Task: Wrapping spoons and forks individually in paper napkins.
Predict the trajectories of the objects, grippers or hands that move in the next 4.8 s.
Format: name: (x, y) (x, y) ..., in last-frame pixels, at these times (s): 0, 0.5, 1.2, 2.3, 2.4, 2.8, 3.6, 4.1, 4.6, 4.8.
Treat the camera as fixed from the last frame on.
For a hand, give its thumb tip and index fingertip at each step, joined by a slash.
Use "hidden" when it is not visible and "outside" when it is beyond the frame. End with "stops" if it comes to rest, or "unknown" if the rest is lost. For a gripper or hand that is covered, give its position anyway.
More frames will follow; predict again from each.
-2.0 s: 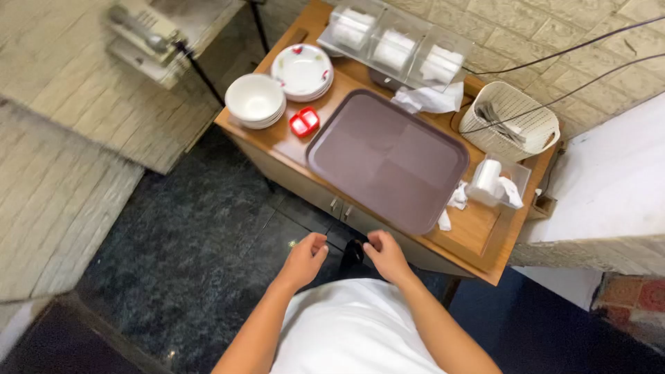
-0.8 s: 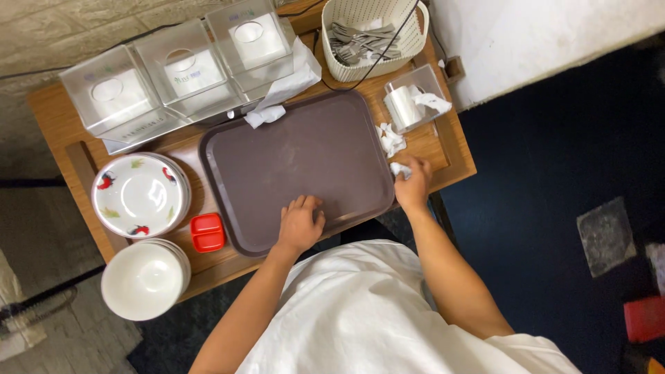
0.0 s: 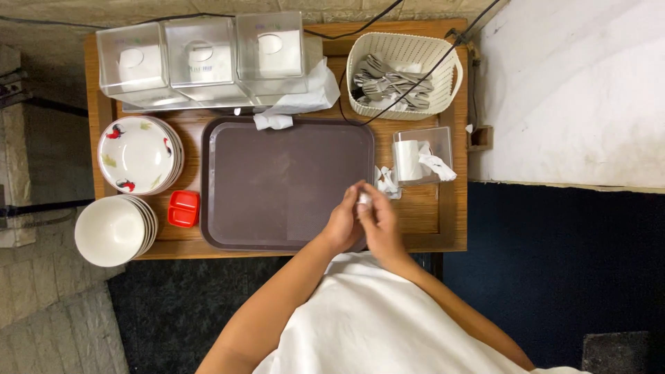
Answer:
small crumpled tissue: (364, 197) (388, 201) (420, 207) stops
long white paper strip: (303, 99) (303, 99) (303, 99) (302, 103) (301, 105) (290, 119) (304, 101) (296, 128) (287, 178) (296, 192)
clear plastic napkin box: (271, 50) (271, 50) (271, 50) (271, 50) (271, 50) (271, 50) (267, 43) (256, 30) (259, 42) (261, 66)
left hand: (354, 185)/(366, 181) (345, 162)/(338, 149) (305, 178)/(307, 171) (279, 196)/(281, 191) (279, 195)/(282, 191) (258, 172)/(266, 169) (267, 58)/(279, 83) (298, 64)/(279, 36) (271, 95)/(296, 61) (282, 140)/(276, 124)
right hand: (361, 206)/(362, 187) (363, 170)/(344, 170) (347, 192)/(350, 195) (326, 100)/(327, 99) (321, 111)/(324, 109) (287, 190)/(281, 169) (321, 96)/(326, 93) (319, 109)/(321, 108) (317, 227)/(304, 217) (324, 197)/(319, 188)

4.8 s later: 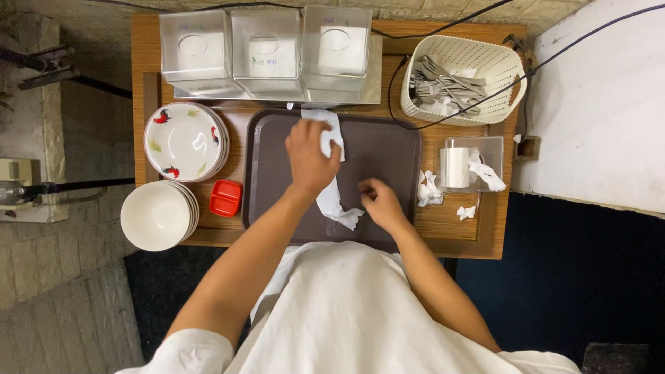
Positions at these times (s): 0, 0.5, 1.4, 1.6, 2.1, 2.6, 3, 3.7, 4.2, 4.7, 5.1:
long white paper strip: (331, 192) (329, 169) (332, 181) (325, 181) (315, 168) (319, 158) (340, 188) (356, 202) (383, 193) (392, 229) (408, 235)
left hand: (333, 143)/(328, 127) (313, 154)/(309, 157) (332, 239)/(333, 230) (319, 251)/(314, 245) (327, 203)/(299, 196) (325, 201)/(320, 191) (326, 207)/(310, 186) (352, 195)/(373, 184) (382, 202)/(386, 185) (387, 223)/(396, 207) (404, 244)/(402, 219)
right hand: (359, 200)/(354, 190) (334, 150)/(339, 147) (349, 244)/(347, 244) (358, 254)/(357, 253) (332, 185)/(335, 181) (311, 144)/(311, 155) (324, 123)/(321, 136) (348, 216)/(347, 207) (404, 197)/(378, 186) (401, 207)/(388, 194) (429, 220)/(427, 231)

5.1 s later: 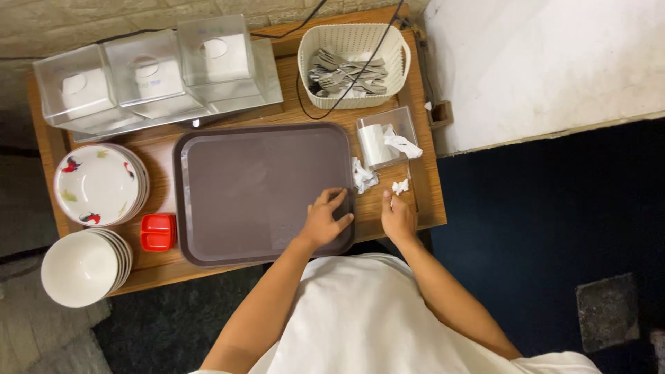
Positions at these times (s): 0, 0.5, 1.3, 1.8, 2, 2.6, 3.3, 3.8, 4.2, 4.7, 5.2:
long white paper strip: (355, 206) (375, 210) stops
white tissue roll: (374, 144) (385, 144) (395, 133) (388, 138) stops
metal spoon and fork: hidden hidden hidden hidden hidden hidden (389, 132) (296, 208) (290, 206) (288, 195) (288, 206)
left hand: (354, 216)/(350, 194) (358, 230)/(351, 184) (365, 193)/(363, 168) (317, 186)/(319, 181) (313, 183)/(316, 179) (310, 183)/(314, 181) (329, 179)/(334, 173) (292, 182)/(295, 188) (296, 187)/(283, 188) (286, 180)/(272, 180) (263, 202)/(254, 200)
right hand: (379, 191)/(382, 202) (401, 144)/(411, 129) (397, 155)/(398, 149) (364, 66)/(365, 53) (355, 84)/(356, 64) (347, 76)/(354, 70) (395, 144)/(389, 142) (389, 75)/(388, 71) (377, 67)/(365, 59) (383, 73)/(382, 73) (355, 76)/(369, 47)

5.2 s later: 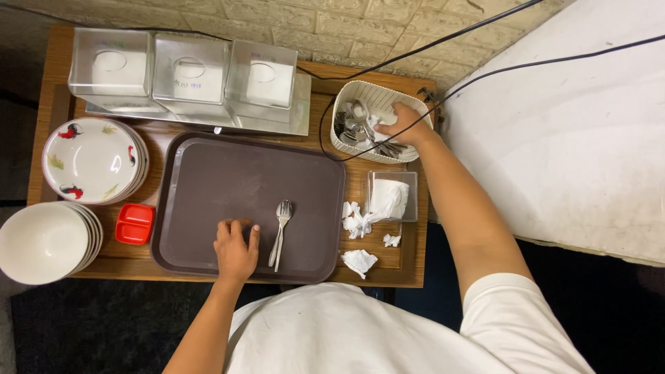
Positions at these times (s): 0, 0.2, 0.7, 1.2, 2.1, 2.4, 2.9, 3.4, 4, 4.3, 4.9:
metal spoon and fork: (281, 232) (281, 232) (281, 232) (281, 232) (281, 232) (281, 232) (281, 232) (288, 230) (250, 237) (265, 244) (236, 239)
white paper napkin: (382, 135) (384, 125) (378, 129) (404, 120) (332, 229) (277, 237) (253, 225) (263, 223) (260, 222) (251, 215) (251, 215)
left hand: (257, 227)/(248, 221) (250, 235)/(239, 229) (242, 250)/(234, 246) (248, 247)/(240, 242) (298, 214)/(326, 210) (262, 223)/(266, 218) (226, 214)/(219, 196) (237, 224)/(235, 217) (233, 218)/(232, 217) (224, 228)/(224, 228) (229, 239)/(228, 237)
right hand: (375, 128)/(394, 105) (379, 133)/(384, 122) (380, 127)/(384, 124) (420, 108)/(422, 108) (345, 216)/(346, 206) (285, 237)/(290, 219) (290, 241)/(312, 237) (299, 240)/(313, 236) (268, 245)/(272, 242) (277, 248)/(272, 248) (252, 250)/(256, 243)

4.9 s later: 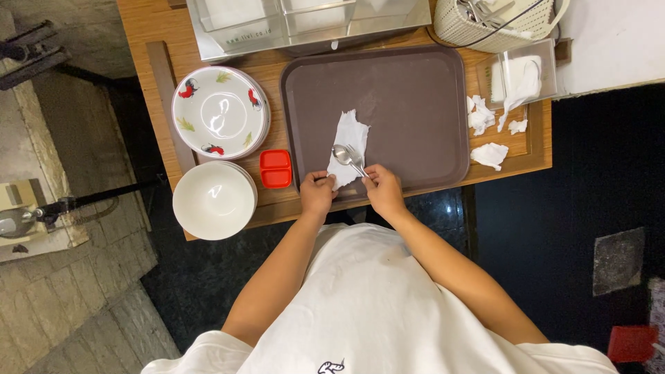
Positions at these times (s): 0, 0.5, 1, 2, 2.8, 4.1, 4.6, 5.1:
metal spoon and fork: (356, 166) (365, 176) (371, 177) (371, 177) (366, 164) (386, 154) (347, 178) (313, 251)
white paper napkin: (348, 145) (352, 140) (347, 145) (352, 152) (343, 149) (333, 110) (325, 129) (302, 193)
left hand: (334, 175)/(328, 174) (343, 168)/(338, 156) (352, 160)/(327, 154) (341, 155)/(329, 147) (330, 150)/(331, 147) (306, 128)/(299, 110) (304, 156)/(265, 123) (294, 140)/(304, 126)
right hand: (363, 178)/(365, 171) (378, 158)/(379, 147) (358, 137)/(360, 133) (368, 156)/(375, 143) (360, 168)/(356, 158) (365, 145)/(354, 125) (350, 172)/(345, 163) (328, 237)/(320, 223)

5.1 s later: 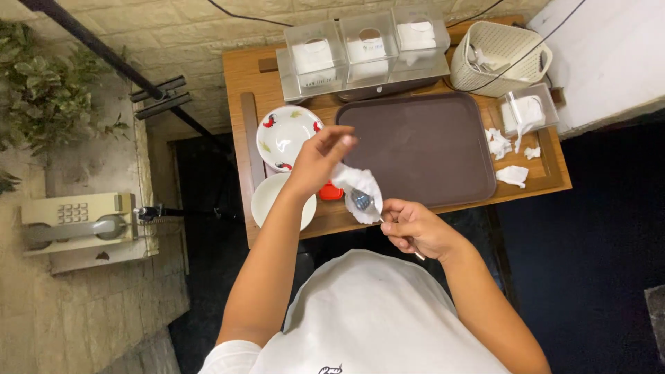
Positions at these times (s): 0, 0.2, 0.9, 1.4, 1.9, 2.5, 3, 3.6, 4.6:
metal spoon and fork: (380, 218) (389, 206) (387, 229) (388, 232) (376, 240) (369, 241) (374, 245) (367, 248) (326, 276)
white paper napkin: (359, 191) (369, 184) (378, 193) (375, 201) (362, 215) (359, 210) (360, 212) (386, 210) (369, 221)
left hand: (354, 148)/(358, 143) (330, 160)/(348, 164) (328, 204)/(370, 212) (370, 226)/(375, 219) (359, 219)/(367, 218) (348, 223)/(357, 218) (360, 220)/(370, 217) (361, 223)/(366, 210) (377, 242)/(382, 252)
right hand: (383, 225)/(375, 217) (392, 218)/(388, 205) (393, 240)/(384, 224) (390, 240)/(384, 228) (377, 248)/(373, 235) (374, 250)/(377, 240) (372, 242)/(376, 234) (393, 220)/(390, 210) (360, 214)/(365, 207)

